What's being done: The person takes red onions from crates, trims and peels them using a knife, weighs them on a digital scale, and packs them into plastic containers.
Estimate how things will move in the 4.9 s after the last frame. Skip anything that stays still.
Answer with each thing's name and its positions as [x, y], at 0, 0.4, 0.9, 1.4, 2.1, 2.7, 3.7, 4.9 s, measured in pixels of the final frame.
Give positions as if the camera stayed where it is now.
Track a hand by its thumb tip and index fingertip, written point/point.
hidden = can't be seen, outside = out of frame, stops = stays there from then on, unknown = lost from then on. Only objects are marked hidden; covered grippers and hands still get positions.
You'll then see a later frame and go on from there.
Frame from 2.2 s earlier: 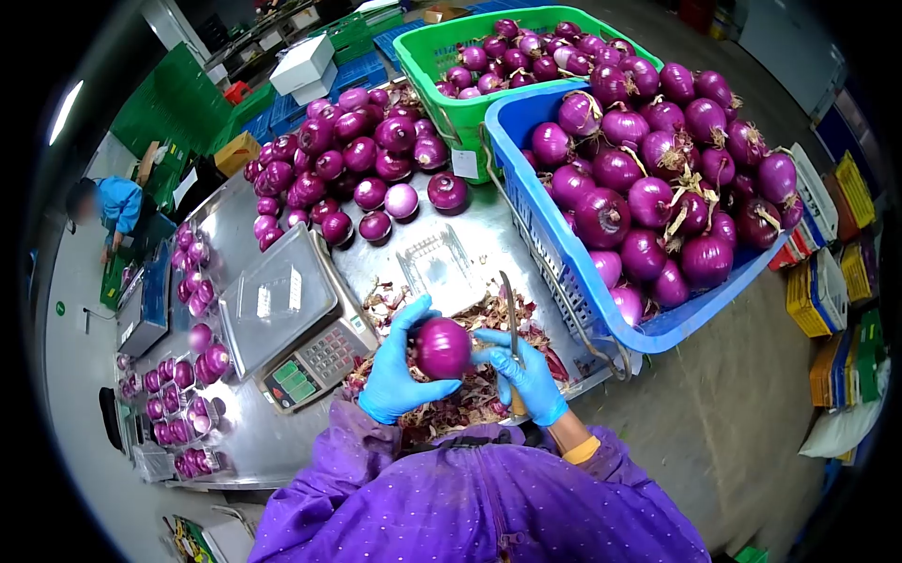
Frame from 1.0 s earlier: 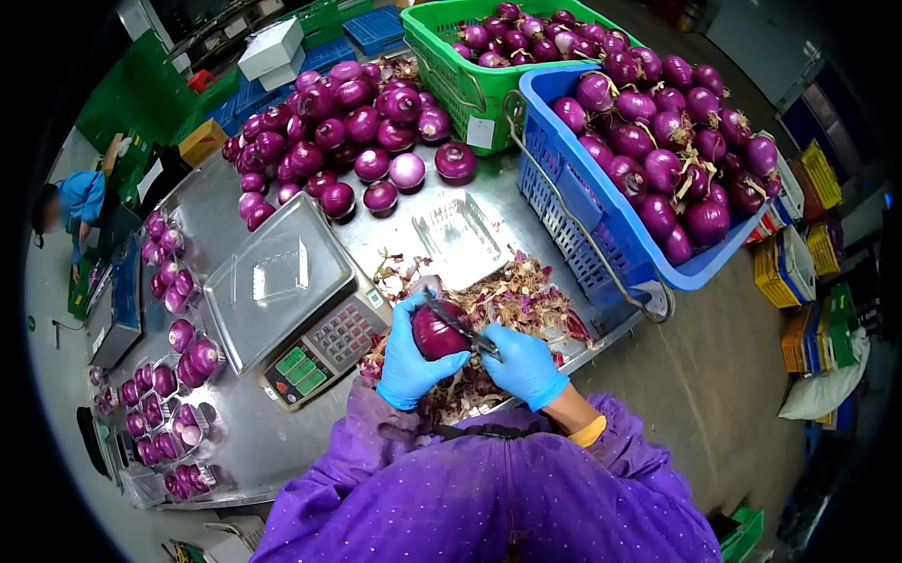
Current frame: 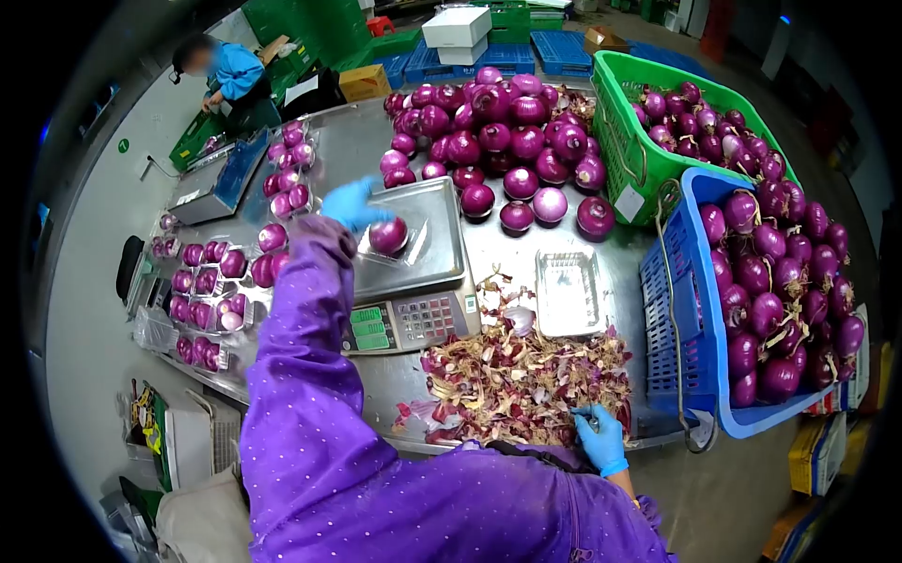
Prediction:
curved knife with wooden handle: [586, 414] [585, 417] [628, 428] [615, 412] [590, 380] [593, 420] [522, 380] [541, 408]
medium red onion: [768, 239] [768, 239] [779, 274] [731, 256] [553, 365] [532, 375] [496, 375] [484, 402]
left hand: [393, 217]/[380, 179] [682, 239]/[693, 184] [789, 308]/[803, 267] [793, 282]/[779, 231] [560, 361]/[570, 346] [535, 376]/[541, 346] [514, 407]/[487, 345] [491, 436]/[477, 361]
right hand: [578, 420]/[578, 417] [578, 429]/[581, 422] [625, 436]/[630, 416] [619, 425]/[618, 411] [593, 404]/[597, 389] [575, 417]/[579, 399] [532, 405]/[537, 396] [537, 413]/[538, 406]

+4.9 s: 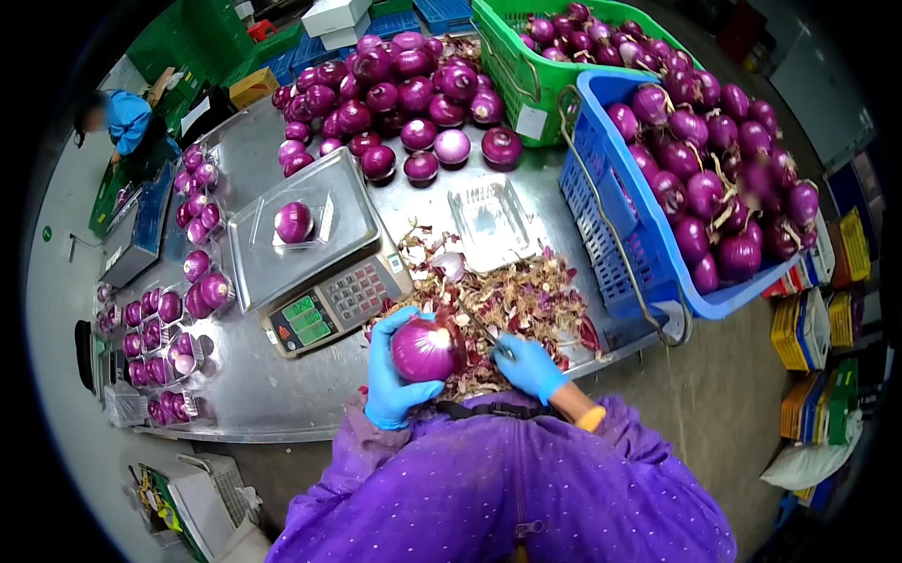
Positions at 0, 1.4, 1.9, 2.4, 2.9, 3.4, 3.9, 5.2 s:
curved knife with wooden handle: [498, 346] [507, 368] [497, 323] [495, 330] [484, 325] [477, 329] [490, 331] [337, 191]
dark red onion: [293, 221] [293, 221] [293, 221] [293, 221] [293, 221] [293, 221] [275, 217] [256, 231]
medium red onion: [426, 350] [413, 369] [299, 285] [285, 204] [274, 201] [274, 201] [274, 201] [291, 215]
left hand: [446, 386]/[407, 311] [431, 400]/[413, 336] [347, 307]/[300, 252] [309, 229]/[299, 177] [263, 228]/[247, 199] [228, 227]/[214, 205] [282, 229]/[272, 194] [264, 221]/[244, 232]
right hand: [495, 352]/[495, 346] [497, 369]/[497, 362] [474, 340]/[466, 325] [475, 344]/[468, 339] [467, 342]/[462, 340] [460, 345]/[457, 344] [472, 338]/[470, 338] [316, 198]/[316, 201]

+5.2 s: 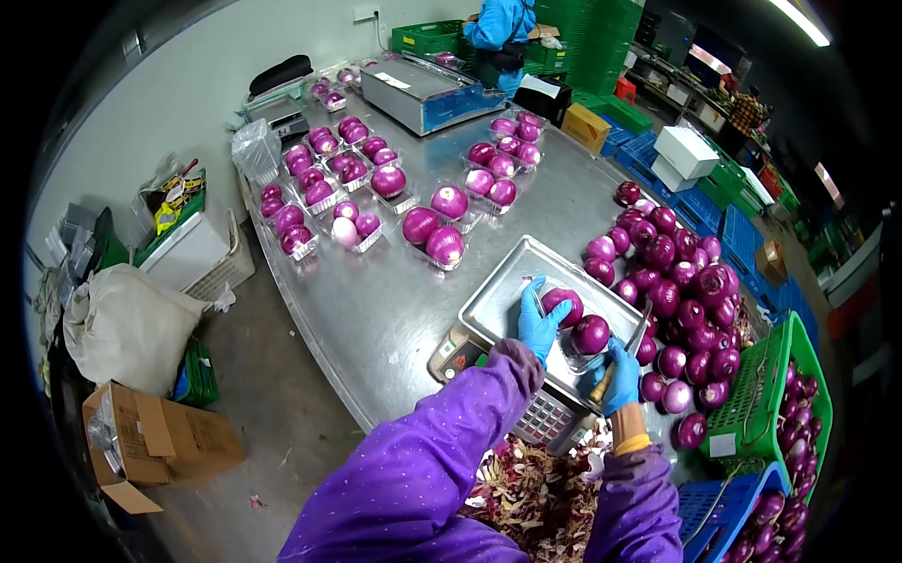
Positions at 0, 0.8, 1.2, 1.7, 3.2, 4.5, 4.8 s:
curved knife with wooden handle: [624, 359] [572, 448] [564, 534] outside outside [632, 554] [629, 554]
dark red onion: [562, 305] [379, 276] [397, 283] [425, 294] stops
medium red onion: [591, 334] [408, 293] [389, 283] stops
clear plastic container: [574, 334] [390, 292] hidden hidden hidden [414, 302] [414, 302]
clear plastic container: [639, 474] [639, 474] [639, 474] [644, 473] hidden [585, 352] [585, 352]
left hand: [571, 304]/[541, 277] [371, 272]/[334, 277] [551, 286]/[556, 265] [611, 505]/[618, 498] unknown
right hand: [610, 342]/[603, 339] [556, 446]/[549, 433] [560, 529]/[554, 519] outside outside [631, 554]/[621, 531] [602, 561]/[624, 549]

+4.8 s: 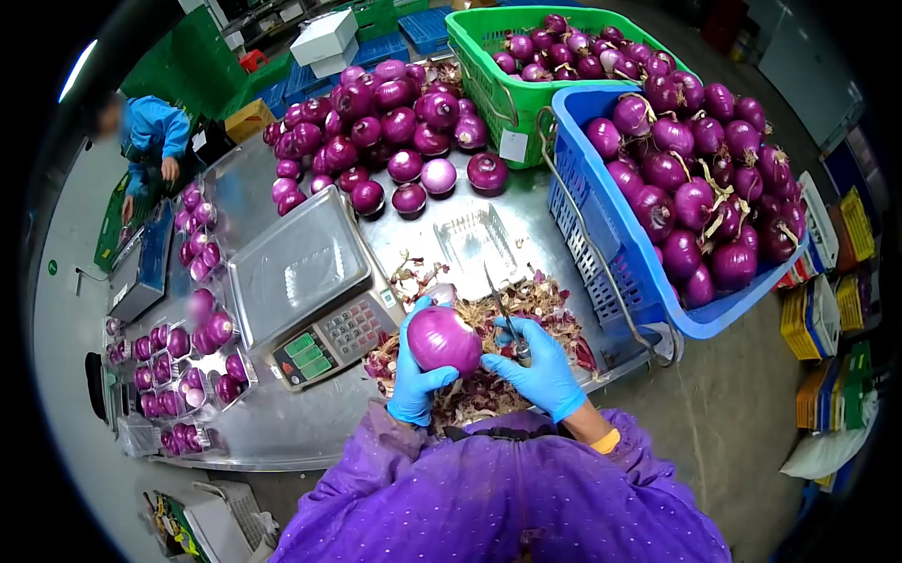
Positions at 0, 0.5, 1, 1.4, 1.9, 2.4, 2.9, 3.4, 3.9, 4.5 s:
curved knife with wooden handle: [509, 324] [463, 344] [464, 358] [435, 362] [475, 361] [483, 343] [450, 350] [414, 358] [467, 362] [497, 379]
large purple onion: [444, 342] [434, 352] [405, 366] [406, 373] [394, 376] [407, 376] [413, 360] [400, 365] [367, 363] [295, 261]
left hand: [454, 371]/[425, 303] [463, 390]/[404, 311] [440, 407]/[372, 325] [448, 413]/[366, 339] [403, 416]/[365, 333] [421, 403]/[380, 335] [422, 409]/[378, 336] [418, 392]/[365, 339] [373, 382]/[331, 338] [302, 279]/[282, 229]
right hand: [484, 361]/[501, 324] [477, 365]/[480, 356] [479, 386]/[478, 373] [455, 386]/[454, 367] [460, 366]/[455, 342] [479, 360]/[478, 350] [436, 360]/[427, 358] [441, 376]/[443, 364] [475, 380]/[475, 372] [487, 386]/[484, 380]

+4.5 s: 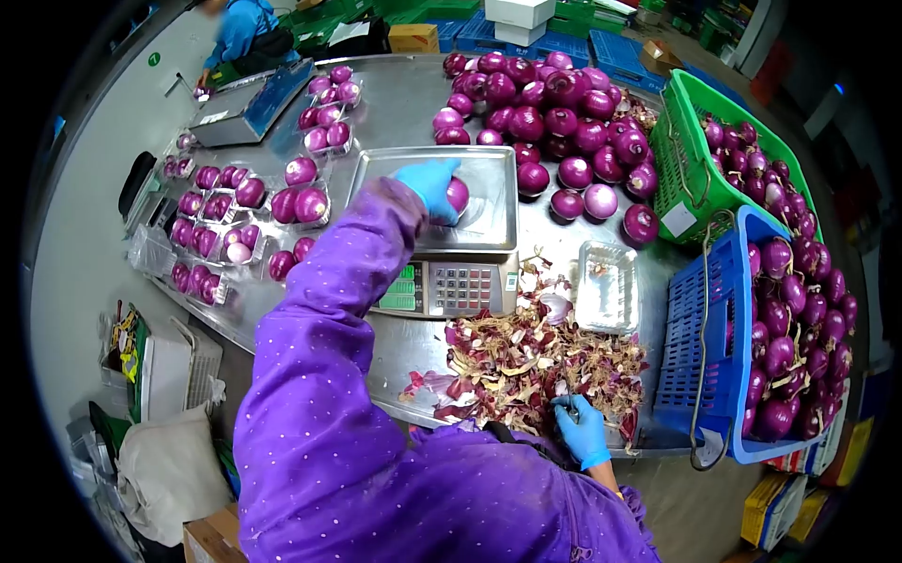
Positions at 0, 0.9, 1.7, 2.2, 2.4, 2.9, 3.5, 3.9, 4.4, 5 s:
curved knife with wooden handle: [569, 408] [574, 407] [600, 415] [646, 282] [581, 248] [517, 174] [490, 172] [511, 188] [388, 282] [382, 313]
large purple onion: [450, 196] [444, 200] [444, 200] [444, 200] [444, 200] [443, 194] [434, 190] [425, 193] [306, 293] [281, 313]
pale purple onion: [599, 201] [599, 201] [606, 198] [603, 218] [547, 228] [483, 185] [471, 197] [470, 200] [347, 287] [313, 316]
clear plastic container: [450, 205] [450, 205] [450, 205] [450, 205] [450, 205] [450, 205] [450, 205] [455, 207] [334, 299] [303, 322]
left hand: [455, 218]/[458, 160] [417, 125]/[410, 74] [600, 218]/[619, 196] [627, 236]/[589, 195] [558, 224]/[525, 204] [454, 211]/[438, 168] [446, 208]/[429, 166] [441, 212]/[413, 171] [327, 314]/[297, 280] [334, 328]/[284, 299]
right hand: [558, 410]/[557, 403] [557, 409]/[554, 403] [588, 410]/[585, 405] [632, 274]/[627, 258] [570, 232]/[557, 228] [477, 185]/[504, 166] [465, 192]/[487, 177] [491, 181]/[510, 173] [355, 293]/[378, 260] [361, 320]/[359, 317]

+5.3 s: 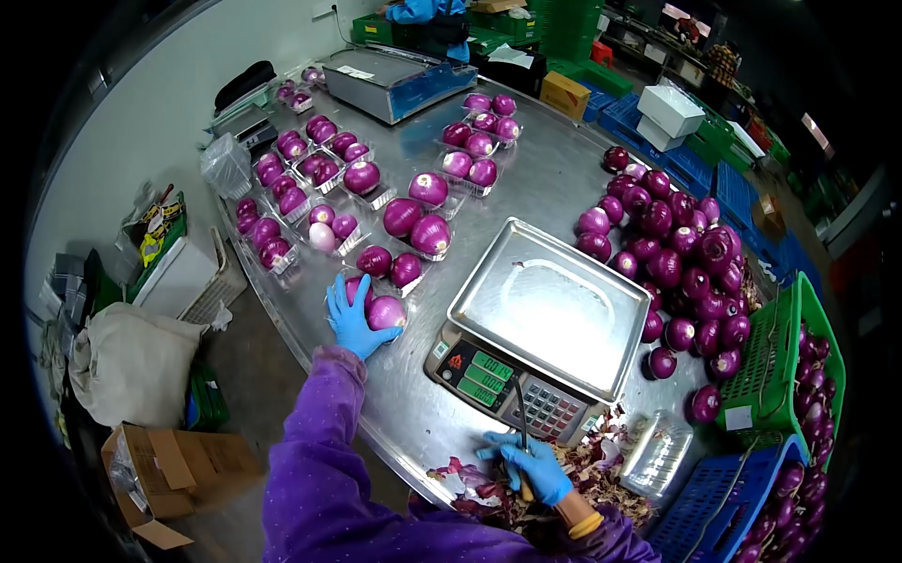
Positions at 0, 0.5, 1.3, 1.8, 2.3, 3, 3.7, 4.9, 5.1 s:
curved knife with wooden handle: [523, 436] [540, 454] [639, 561] outside outside outside outside [668, 539] [641, 535]
large purple onion: [357, 293] [351, 263] [353, 285] stops
pale purple onion: [385, 314] [372, 283] [375, 311] stops
clear plastic container: [372, 311] [363, 282] [363, 300] stops
clear plastic container: [657, 456] [657, 456] [657, 456] [667, 465] [685, 415] [597, 332] stops
red onion with dry stem: hidden hidden hidden hidden hidden hidden hidden [680, 546] [659, 536]
left hand: [397, 332]/[365, 278] [378, 303]/[357, 246] [631, 503]/[640, 488] [643, 494]/[645, 492] [655, 477]/[662, 476] [589, 349]/[584, 338] unknown
right hand: [504, 449]/[491, 437] [524, 468]/[512, 457] [627, 556]/[624, 543] [626, 562]/[625, 548] outside/[622, 552] outside/[596, 559] outside [649, 561]/[658, 560] [624, 553]/[630, 552]

